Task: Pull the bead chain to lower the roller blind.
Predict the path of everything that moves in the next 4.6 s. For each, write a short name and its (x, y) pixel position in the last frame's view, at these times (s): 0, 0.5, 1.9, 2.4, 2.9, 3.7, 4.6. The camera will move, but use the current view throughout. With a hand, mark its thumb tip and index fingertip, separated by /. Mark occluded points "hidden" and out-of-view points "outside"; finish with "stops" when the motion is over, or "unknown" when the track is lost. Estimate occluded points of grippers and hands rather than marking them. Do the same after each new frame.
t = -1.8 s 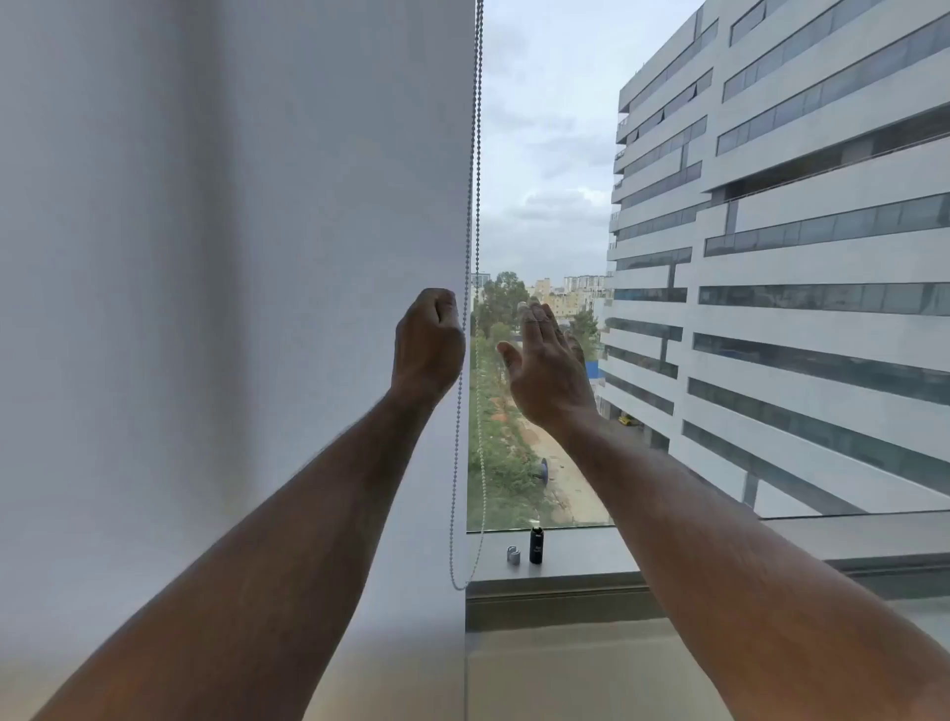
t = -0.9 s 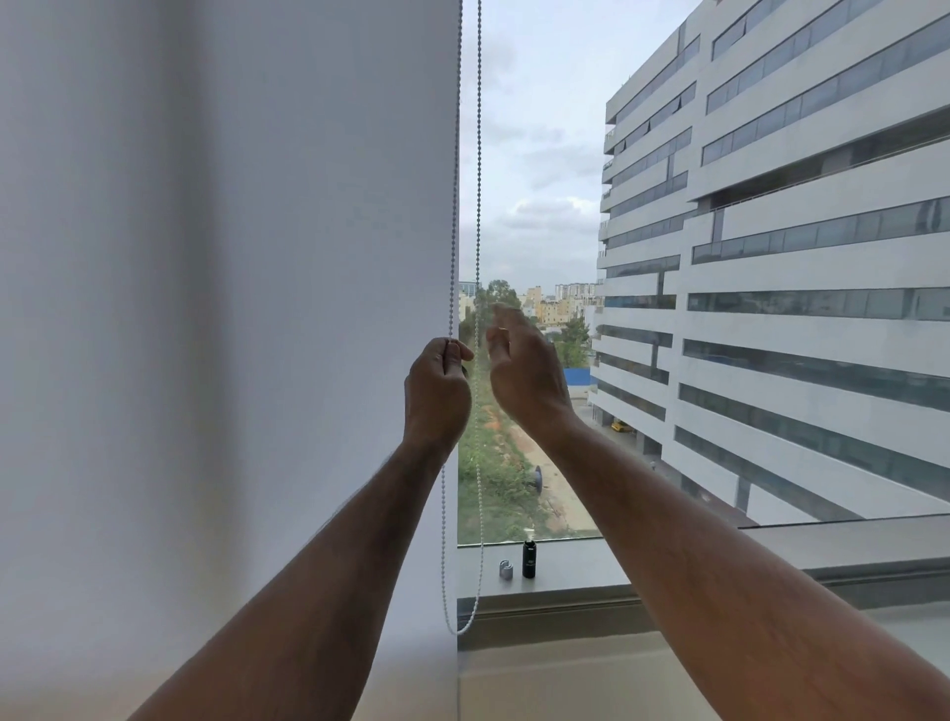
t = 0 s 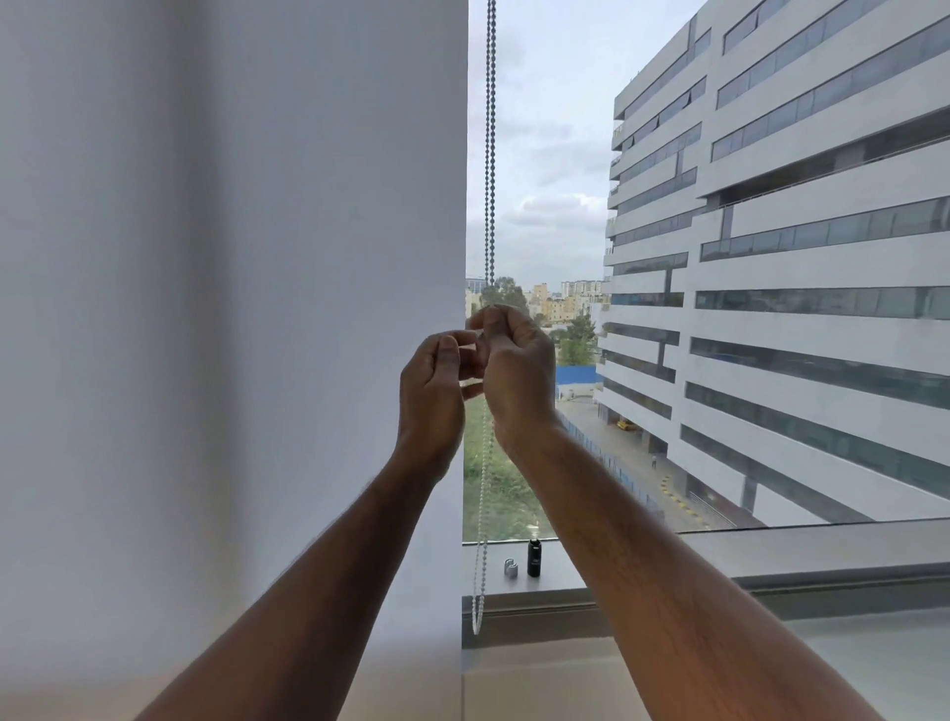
white bead chain loop: (490, 297) (482, 323) (479, 286) (485, 334) (474, 332) (478, 336) (481, 339)
white roller blind: (232, 357) (243, 358) (236, 360) (244, 356) (249, 348) (249, 335) (248, 322)
left hand: (444, 345)/(478, 345) (472, 238)/(492, 233) (471, 456)/(500, 472) (442, 328)/(475, 323) (466, 270)/(495, 269) (466, 395)/(495, 414) (440, 306)/(471, 297)
right hand: (489, 317)/(466, 327) (480, 406)/(459, 413) (480, 314)/(457, 312) (481, 399)/(456, 399) (474, 470)/(451, 473) (490, 268)/(477, 250) (482, 381)/(454, 385)

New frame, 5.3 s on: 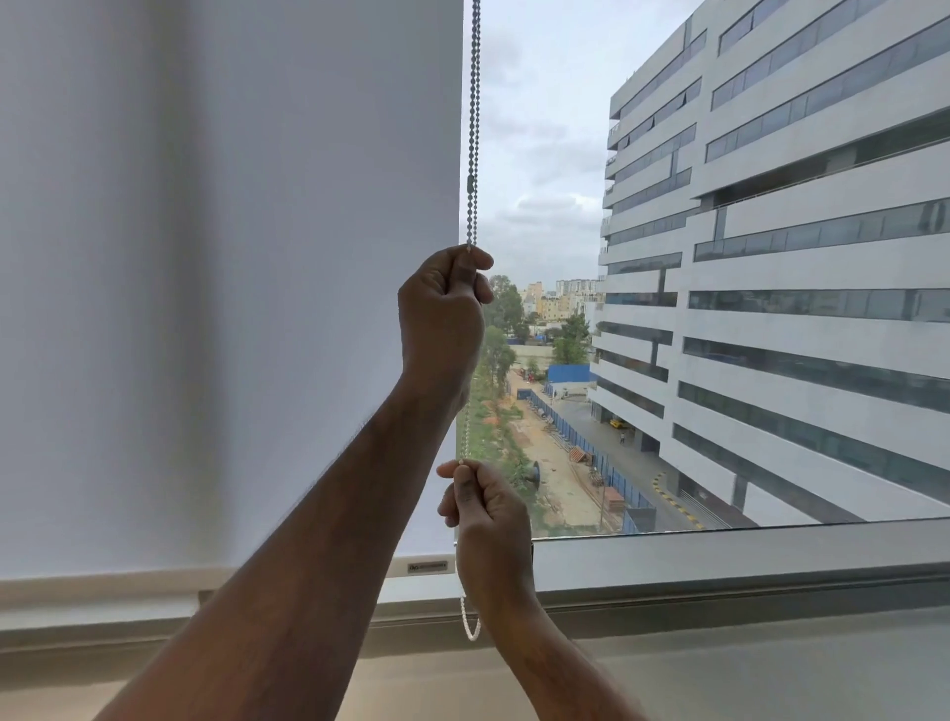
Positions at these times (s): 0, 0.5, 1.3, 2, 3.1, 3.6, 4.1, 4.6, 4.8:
white bead chain loop: (471, 334) (473, 324) (489, 331) (478, 334) (477, 343) (478, 363) (474, 350) (458, 381) (463, 384)
white roller blind: (229, 294) (225, 279) (225, 261) (244, 236) (236, 205) (241, 189) (253, 170) (259, 150) (262, 148)
left hand: (462, 269)/(492, 271) (461, 374)/(491, 385) (455, 435)/(489, 428) (466, 246)/(493, 239) (468, 392)/(493, 412) (468, 454)/(499, 463) (437, 298)/(467, 295) (463, 259)/(488, 256) (463, 279)/(489, 281)
right hand: (466, 466)/(440, 466) (518, 304)/(504, 273) (496, 298)/(469, 299) (481, 434)/(457, 442) (493, 233)/(464, 243) (486, 298)/(461, 304) (474, 400)/(450, 415) (466, 468)/(446, 483) (468, 464)/(446, 466)

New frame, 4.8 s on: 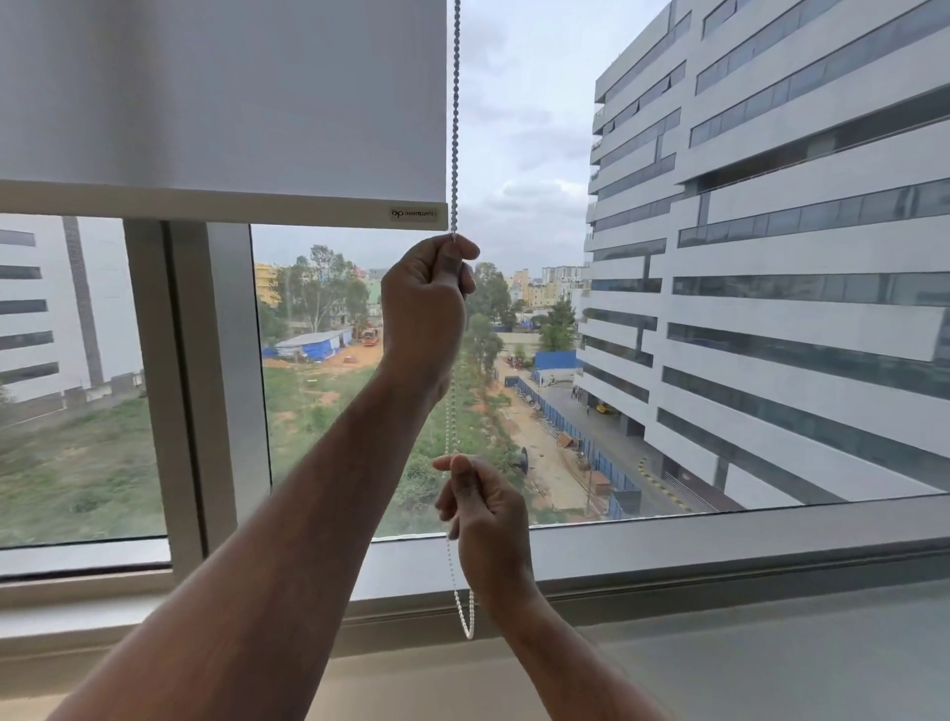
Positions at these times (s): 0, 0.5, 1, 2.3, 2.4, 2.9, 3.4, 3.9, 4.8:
white bead chain loop: (453, 372) (462, 331) (463, 341) (444, 384) (445, 378) (458, 329) (460, 350) (469, 319) (451, 292)
white roller blind: (223, 111) (213, 84) (209, 75) hidden hidden hidden hidden hidden hidden
left hand: (451, 260)/(479, 261) (456, 378)/(480, 386) (461, 425)/(487, 431) (446, 260)/(467, 261) (442, 268)/(465, 270) (454, 365)/(476, 373) (468, 427)/(493, 435) (426, 331)/(455, 327) (444, 316)/(469, 321)
right hand: (459, 456)/(435, 459) (499, 297)/(478, 288) (467, 247)/(443, 247) (442, 473)/(421, 472) (451, 464)/(429, 465) (485, 286)/(465, 272) (468, 273)/(443, 278) (469, 369)/(444, 384) (482, 437)/(467, 423)

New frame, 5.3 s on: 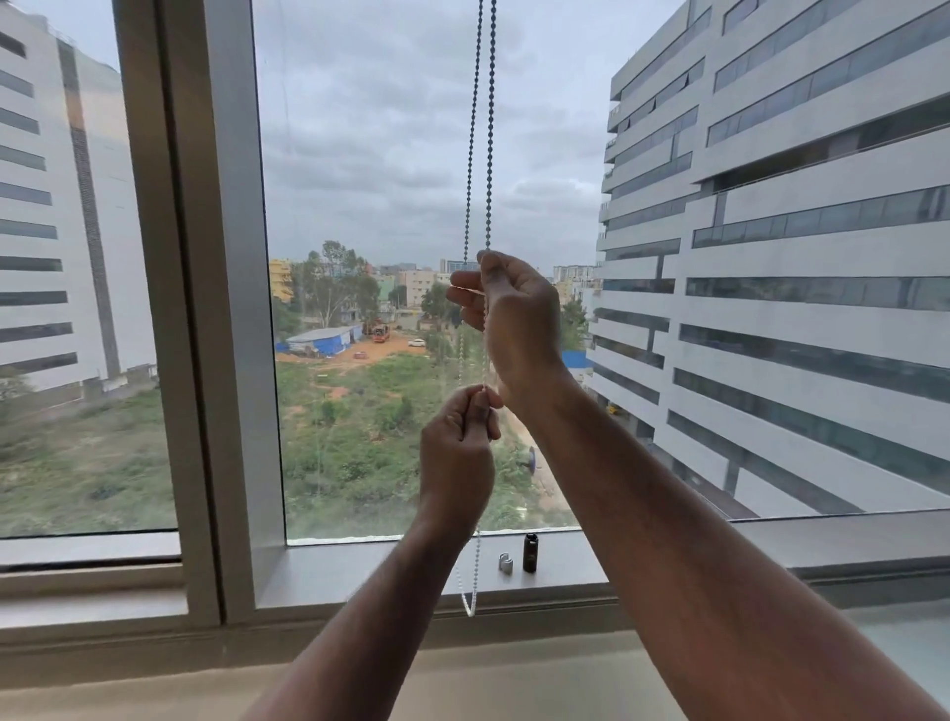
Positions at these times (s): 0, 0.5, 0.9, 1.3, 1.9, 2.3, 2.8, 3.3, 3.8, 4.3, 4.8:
white bead chain loop: (485, 327) (474, 327) (481, 328) (464, 345) (465, 307) (469, 311) (478, 309) (501, 322) (508, 363) (504, 378) (461, 410)
left hand: (476, 398)/(501, 414) (466, 457)/(497, 457) (438, 354)/(468, 347) (458, 223)/(481, 214) (460, 329)/(483, 333) (463, 344)/(487, 351) (479, 352)/(502, 369) (490, 346)/(512, 356) (493, 382)/(510, 408) (497, 429)/(520, 442) (428, 524)/(437, 523)
right hand: (489, 261)/(469, 260) (491, 309)/(466, 314) (478, 404)/(455, 412) (461, 462)/(440, 474) (504, 355)/(481, 351) (473, 208)/(451, 201) (487, 232)/(464, 226) (501, 252)/(481, 253) (499, 322)/(482, 331) (501, 385)/(486, 394) (524, 468)/(509, 471)

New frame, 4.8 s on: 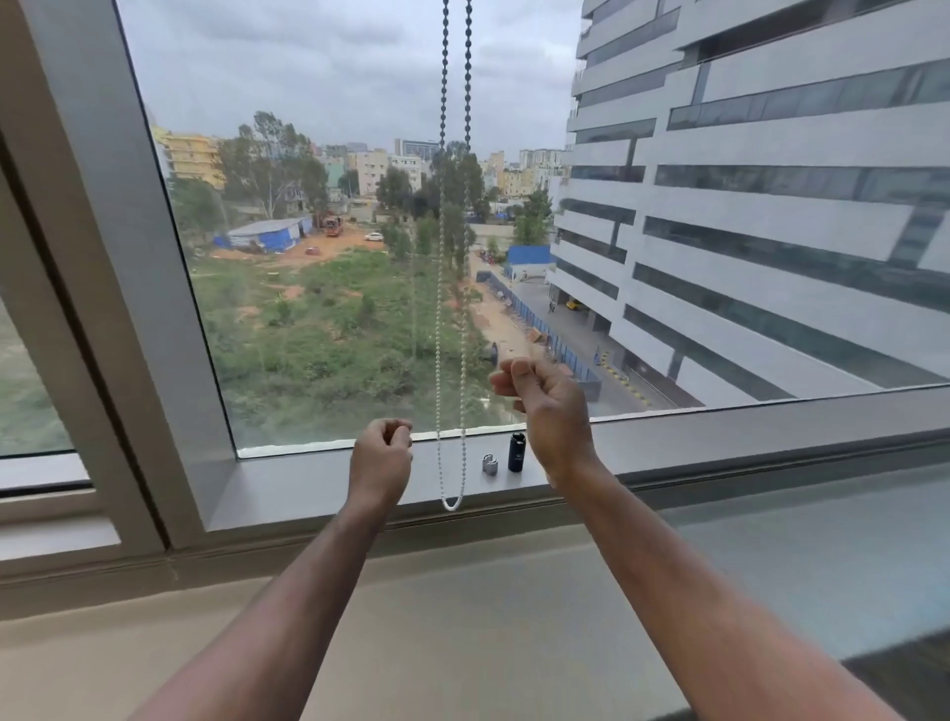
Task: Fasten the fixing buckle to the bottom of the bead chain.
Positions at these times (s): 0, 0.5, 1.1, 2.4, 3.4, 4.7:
white bead chain loop: (451, 268) (451, 268) (451, 268) (451, 268) (451, 268) (533, 366)
black cylindrical buckle body: (517, 452) (517, 452) (518, 448) (512, 530) (505, 513) (525, 504)
small gray buckle insert: (490, 465) (490, 465) hidden (426, 484) (431, 482) (469, 511)
left hand: (403, 430)/(413, 428) (459, 473)/(454, 458) (492, 465)/(483, 462) (421, 478)/(434, 470) (437, 493)/(434, 467) (476, 527)/(469, 509)
right hand: (519, 364)/(500, 369) (524, 456)/(541, 440) (511, 460)/(511, 447) (496, 546)/(493, 523) (499, 519)/(493, 498) (526, 507)/(517, 490)

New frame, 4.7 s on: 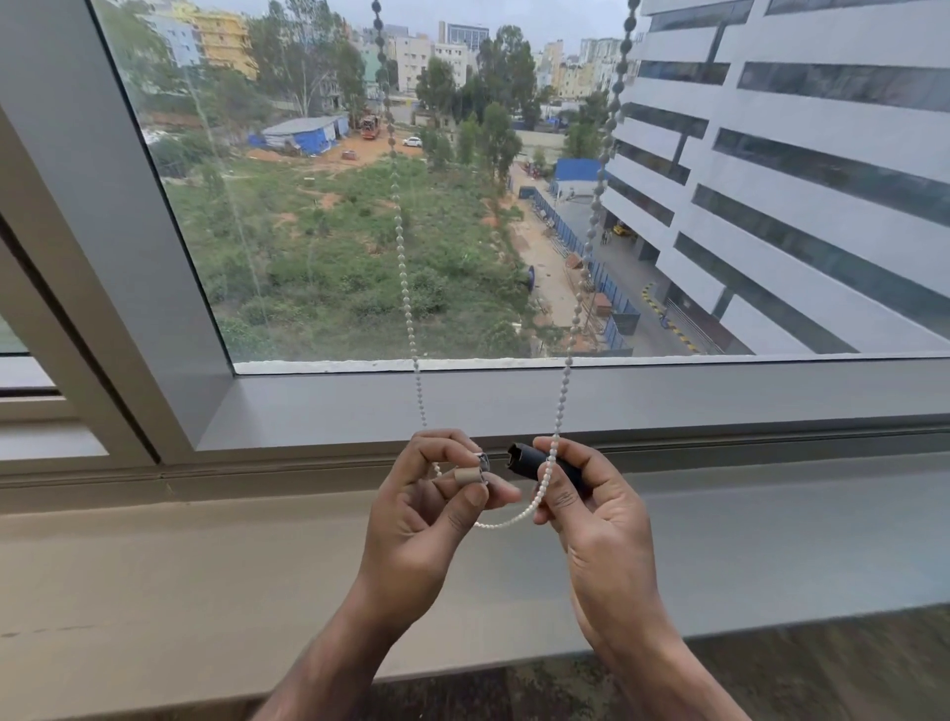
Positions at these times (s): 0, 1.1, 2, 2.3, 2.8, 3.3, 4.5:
white bead chain loop: (576, 297) (451, 278) (475, 302) (485, 301) (487, 315) (470, 308) (459, 296)
black cylindrical buckle body: (543, 468) (554, 525) (550, 514) (526, 499) (521, 501) (521, 507) (472, 513)
small gray buckle insert: (472, 471) (483, 484) (471, 488) (474, 489) (470, 493) (468, 500) hidden
left hand: (481, 487)/(474, 467) (490, 496)/(480, 469) (477, 502)/(476, 471) (481, 504)/(479, 471) (477, 506)/(474, 474) (479, 514)/(476, 480) (452, 515)/(463, 475)
right hand: (544, 471)/(536, 447) (508, 454)/(506, 465) (550, 458)/(530, 484) (525, 511)/(508, 483) (518, 508)/(511, 480) (509, 521)/(510, 483) (455, 533)/(455, 520)

